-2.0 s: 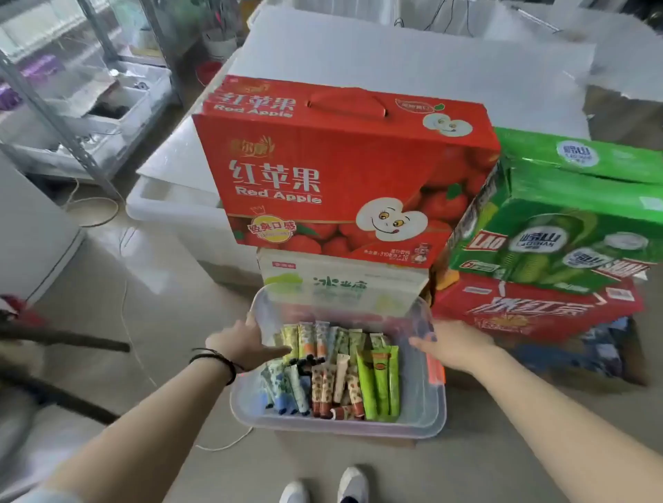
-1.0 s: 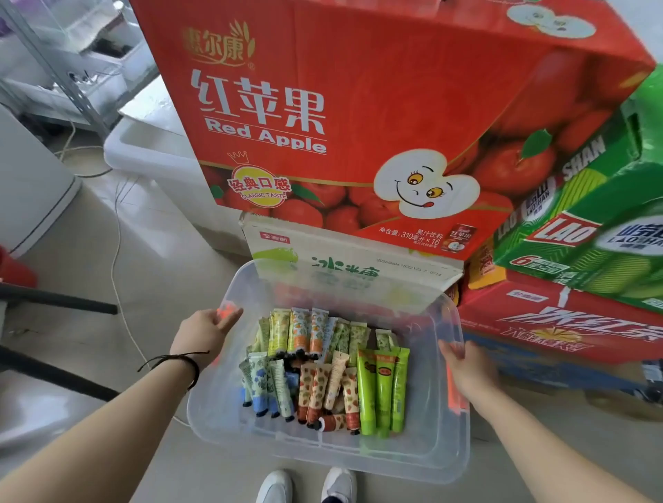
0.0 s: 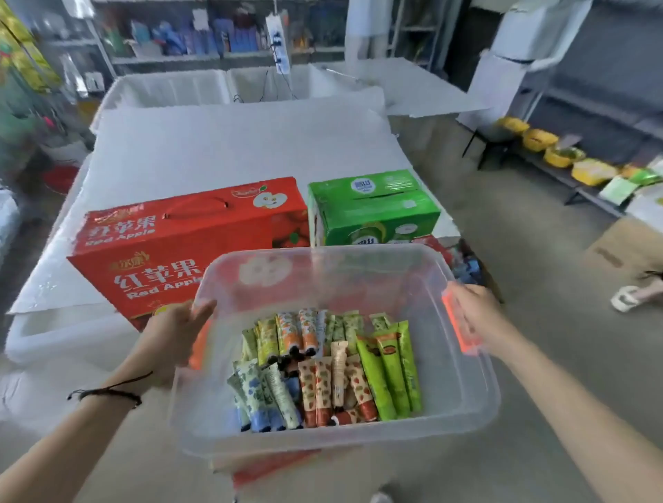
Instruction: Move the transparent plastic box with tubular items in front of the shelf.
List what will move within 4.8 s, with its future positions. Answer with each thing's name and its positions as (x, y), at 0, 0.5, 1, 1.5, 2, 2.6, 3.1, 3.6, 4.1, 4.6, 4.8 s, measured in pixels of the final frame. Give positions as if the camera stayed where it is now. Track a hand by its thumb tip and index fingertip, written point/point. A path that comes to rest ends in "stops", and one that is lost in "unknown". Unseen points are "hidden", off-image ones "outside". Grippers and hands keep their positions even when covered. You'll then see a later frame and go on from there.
transparent plastic box with orange handles: (334, 351) (560, 307) outside outside outside (643, 88) (602, 53) (584, 43) (563, 40) (543, 50) (534, 64)
left hand: (211, 303)/(194, 334) (417, 209)/(396, 245) (610, 158)/(586, 189) (627, 115)/(608, 135) (621, 94)/(617, 107) (574, 76)/(573, 88) (549, 44)/(545, 54) (541, 36)/(540, 43) (527, 36)/(523, 45) (511, 49)/(510, 55) (503, 67)/(504, 68)
right hand: (442, 286)/(450, 305) outside outside outside outside outside (645, 49)/(653, 53) (617, 43)/(624, 45) (595, 40)/(598, 42) (570, 52)/(568, 57) (559, 65)/(557, 70)

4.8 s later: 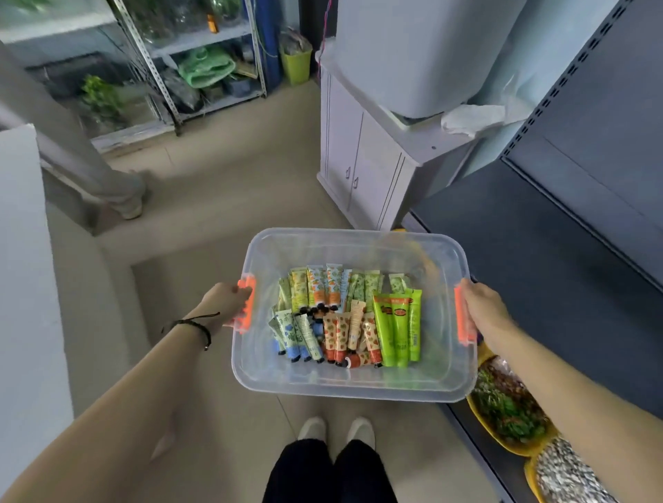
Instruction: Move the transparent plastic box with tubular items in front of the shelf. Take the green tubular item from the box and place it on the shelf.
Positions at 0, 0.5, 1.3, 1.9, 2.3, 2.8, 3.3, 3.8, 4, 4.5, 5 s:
bright green tube: (384, 331) (384, 331) (384, 331) (384, 331) (372, 334) (370, 326) (348, 225) hidden hidden hidden hidden
bright green tube: (401, 330) (401, 330) (401, 330) (401, 330) (382, 327) (381, 320) (379, 224) hidden hidden hidden hidden
left hand: (248, 288)/(248, 305) (269, 307)/(274, 312) (283, 294)/(291, 299) (370, 307)/(359, 300) (371, 306)/(361, 297) (370, 316)/(364, 302) (362, 216)/(360, 205) unknown
right hand: (464, 278)/(457, 295) (422, 286)/(421, 294) (416, 287)/(414, 294) (364, 301)/(372, 293) (373, 312)/(379, 301) (374, 317)/(380, 308) (373, 225)/(381, 221) unknown

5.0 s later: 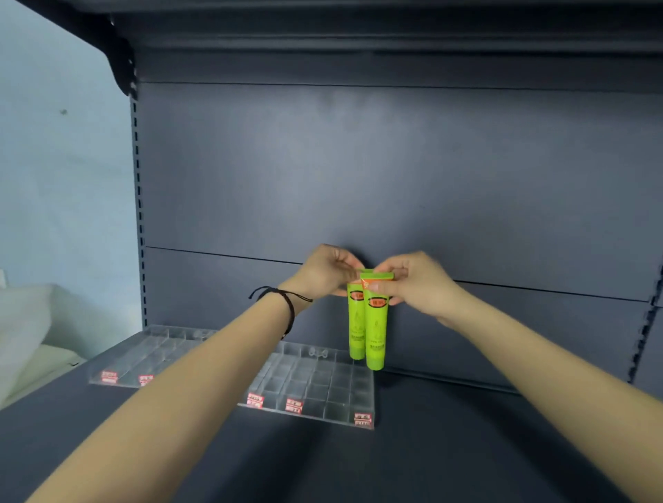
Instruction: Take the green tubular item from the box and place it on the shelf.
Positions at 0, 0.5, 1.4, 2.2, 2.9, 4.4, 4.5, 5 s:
bright green tube: (357, 316) (358, 322) (361, 335) stops
bright green tube: (376, 320) (369, 326) (374, 328) (370, 337) stops
left hand: (357, 276)/(362, 274) (366, 283)/(371, 279) (365, 297)/(372, 293) (339, 284)/(342, 274) outside outside outside outside
right hand: (365, 286)/(367, 281) (365, 292)/(365, 285) (371, 293)/(372, 285) (371, 303)/(377, 296) outside outside outside outside

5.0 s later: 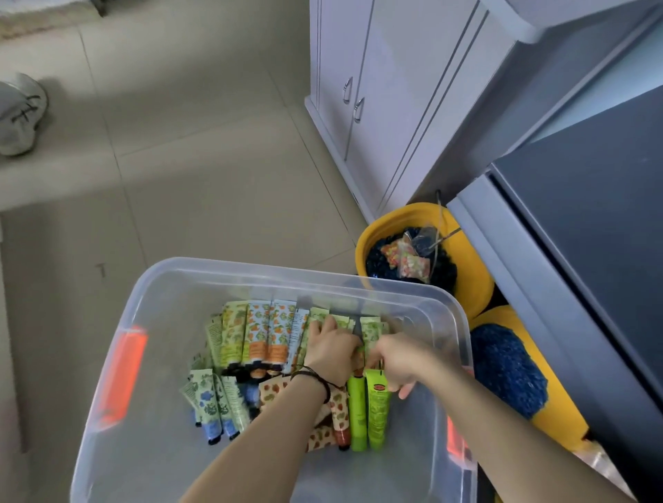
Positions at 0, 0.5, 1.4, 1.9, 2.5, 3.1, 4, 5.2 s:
bright green tube: (358, 410) (341, 389) hidden hidden hidden hidden hidden hidden
bright green tube: (378, 409) (370, 394) hidden hidden hidden hidden hidden hidden
left hand: (360, 351)/(357, 344) (337, 374)/(330, 363) unknown
right hand: (396, 381)/(370, 361) (372, 401)/(364, 383) unknown

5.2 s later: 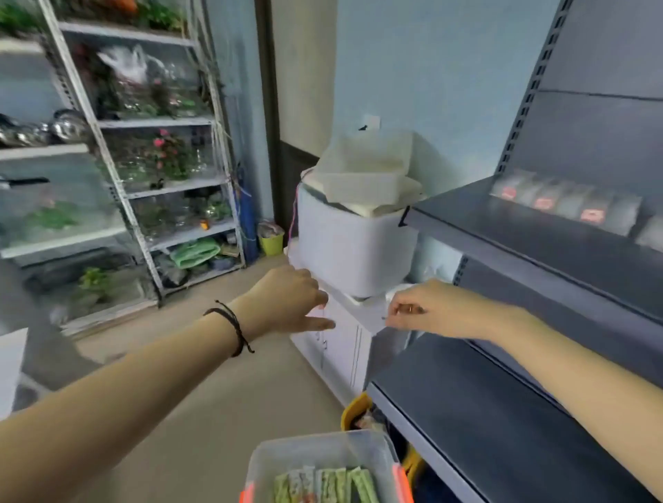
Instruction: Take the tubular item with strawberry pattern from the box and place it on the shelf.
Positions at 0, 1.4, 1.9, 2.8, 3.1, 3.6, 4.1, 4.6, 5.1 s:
strawberry-patterned tube: hidden outside (298, 487) (410, 176) (627, 119) outside outside outside outside
strawberry-patterned tube: hidden outside (317, 479) (469, 175) outside outside outside outside outside
left hand: (338, 324)/(324, 305) outside (302, 471)/(303, 467) (437, 139)/(422, 138) outside/(646, 63) outside outside outside outside
right hand: (383, 320)/(393, 325) outside (316, 474)/(317, 473) (471, 136)/(471, 130) outside outside outside outside outside

